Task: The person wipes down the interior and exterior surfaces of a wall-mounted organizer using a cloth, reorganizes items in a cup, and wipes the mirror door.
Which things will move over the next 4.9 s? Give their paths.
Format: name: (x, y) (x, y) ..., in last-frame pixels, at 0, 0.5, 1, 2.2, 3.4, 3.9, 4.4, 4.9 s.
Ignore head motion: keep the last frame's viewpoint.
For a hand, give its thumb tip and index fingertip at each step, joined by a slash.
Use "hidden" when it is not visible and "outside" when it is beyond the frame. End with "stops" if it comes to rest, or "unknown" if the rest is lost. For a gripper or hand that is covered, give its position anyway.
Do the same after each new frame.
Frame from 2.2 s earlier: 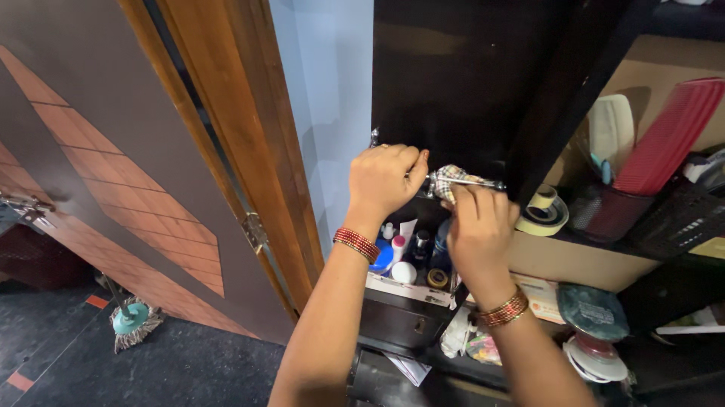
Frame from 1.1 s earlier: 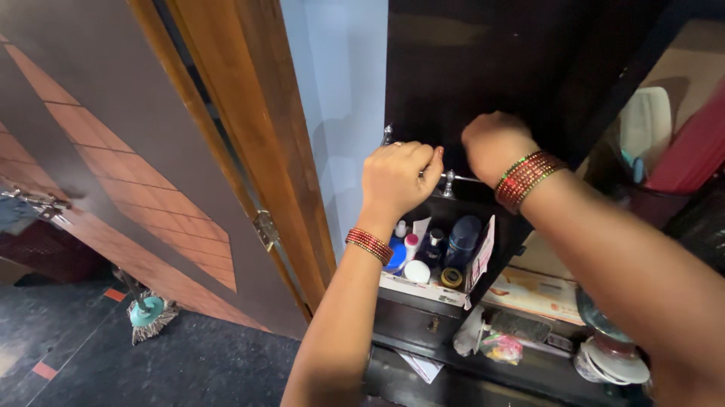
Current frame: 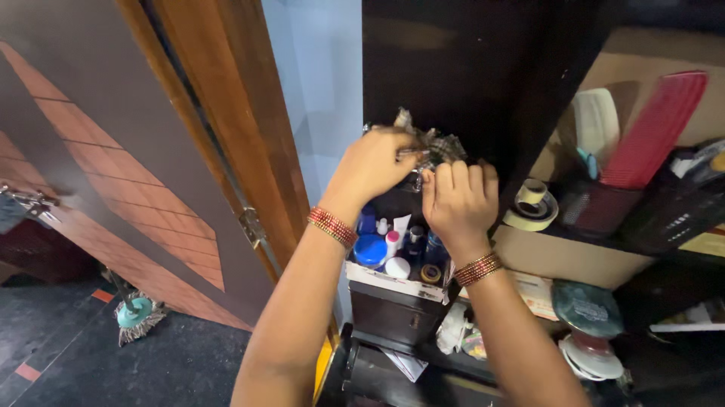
plaid cleaning cloth: (433, 147) (478, 162) (483, 164) (409, 147) (409, 147) (409, 147) (408, 146) (417, 145)
left hand: (421, 148)/(418, 139) (461, 170)/(480, 149) (465, 166)/(470, 153) (374, 109)/(368, 102) (360, 141)/(375, 135) (352, 137)/(355, 124) (369, 147)/(372, 133) (391, 149)/(384, 131)

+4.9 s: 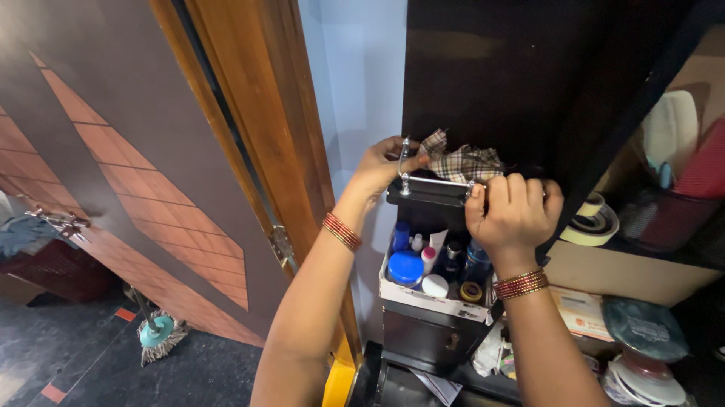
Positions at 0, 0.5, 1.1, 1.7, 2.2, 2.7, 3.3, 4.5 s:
plaid cleaning cloth: (459, 161) (457, 160) (455, 164) (452, 161) (450, 164) (463, 166) (505, 170) (538, 174)
left hand: (429, 165)/(419, 147) (414, 157)/(404, 153) (412, 160)/(410, 149) (387, 163)/(400, 153) (385, 176)/(395, 150) (447, 169)/(434, 150) (459, 168)/(459, 149) (532, 166)/(531, 158)
right hand: (479, 183)/(494, 188) (479, 182)/(494, 191) (479, 184)/(494, 191) (479, 181)/(495, 188) (479, 181)/(493, 190) (481, 182)/(496, 193) (479, 185)/(494, 190) (481, 202)/(499, 180)

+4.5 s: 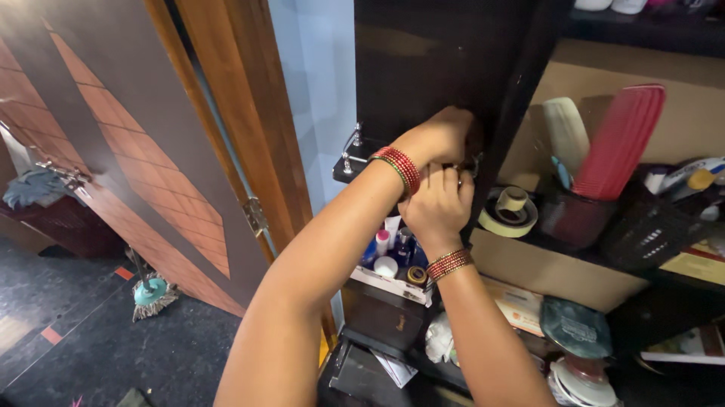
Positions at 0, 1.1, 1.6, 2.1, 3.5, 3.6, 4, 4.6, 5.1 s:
plaid cleaning cloth: (472, 162) (394, 146) (385, 147) (444, 179) (440, 153) (431, 155) (420, 152) (436, 178) (420, 187)
left hand: (471, 155)/(474, 149) (366, 138)/(384, 132) (354, 140)/(363, 140) (354, 141)/(361, 142) stops
right hand: (409, 180)/(426, 161) (406, 169)/(415, 171) (390, 145)/(382, 126) (446, 160)/(443, 151) (434, 152)/(444, 152) (433, 155)/(437, 154) (428, 188)/(434, 172) (417, 209)/(426, 181) (403, 213)/(409, 179)

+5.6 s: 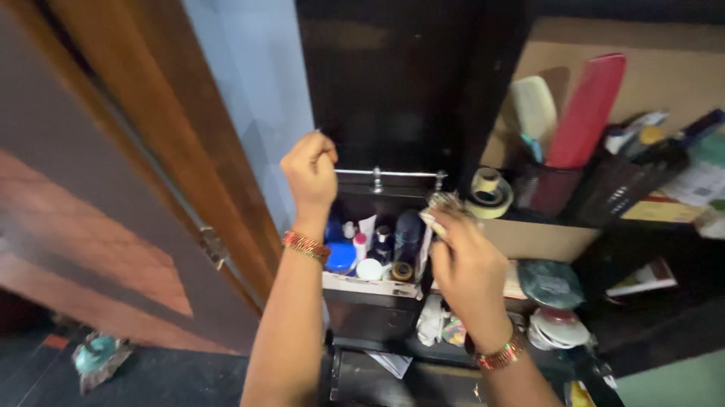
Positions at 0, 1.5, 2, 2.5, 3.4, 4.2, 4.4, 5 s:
plaid cleaning cloth: (444, 210) (687, 256) (685, 242) (685, 245) (645, 229) outside outside (563, 255)
left hand: (321, 155)/(328, 155) (287, 182)/(297, 176) unknown
right hand: (439, 241)/(435, 210) (669, 273)/(688, 247) (676, 261)/(690, 233) (659, 266)/(661, 247) (632, 254)/(642, 214) outside outside (574, 275)/(587, 250)

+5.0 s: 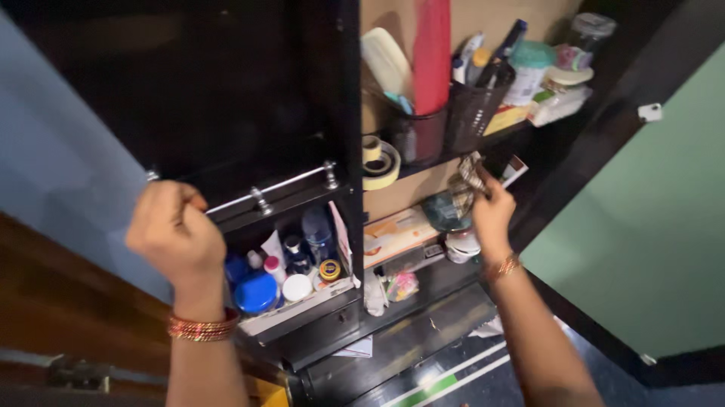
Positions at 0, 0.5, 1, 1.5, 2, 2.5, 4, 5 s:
plaid cleaning cloth: (469, 181) (367, 240) (380, 274) (312, 326) (382, 300) (544, 183) outside outside
left hand: (181, 210)/(196, 206) (191, 201)/(197, 203) (197, 201)/(202, 207) (199, 205)/(203, 211) (194, 205)/(203, 207) (181, 223)/(200, 215) (709, 115)/(661, 76) outside/(674, 73)
right hand: (484, 194)/(485, 168) (384, 266)/(368, 246) (394, 282)/(377, 264) (324, 345)/(302, 330) (402, 318)/(379, 303) (543, 201)/(550, 182) outside outside

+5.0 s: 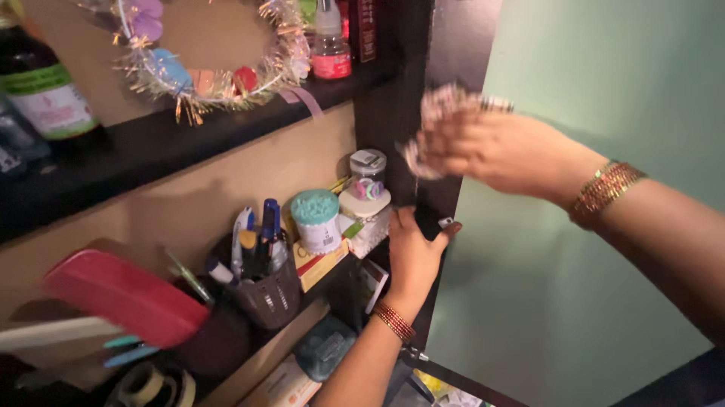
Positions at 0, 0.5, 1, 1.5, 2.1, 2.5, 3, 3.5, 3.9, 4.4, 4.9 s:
plaid cleaning cloth: (444, 124) (443, 95) (441, 59) (440, 217) (688, 43) (608, 95) (504, 243) (518, 276) outside (714, 304) (690, 329)
left hand: (459, 226)/(415, 208) (453, 220)/(406, 204) (448, 224)/(401, 208) (438, 229)/(431, 214) (444, 221)/(438, 207) (451, 228)/(447, 223) (450, 228)/(448, 222) (456, 230)/(449, 228) (458, 225)/(450, 224) (455, 219)/(448, 217) (451, 220)/(445, 219)
right hand: (459, 150)/(431, 135) (474, 71)/(438, 49) (492, 56)/(436, 40) (420, 175)/(406, 136) (710, 45)/(696, 27) (612, 138)/(597, 123) (524, 255)/(504, 239) (533, 295)/(526, 276) (705, 304)/outside (696, 331)/(717, 298) (668, 348)/(677, 324)

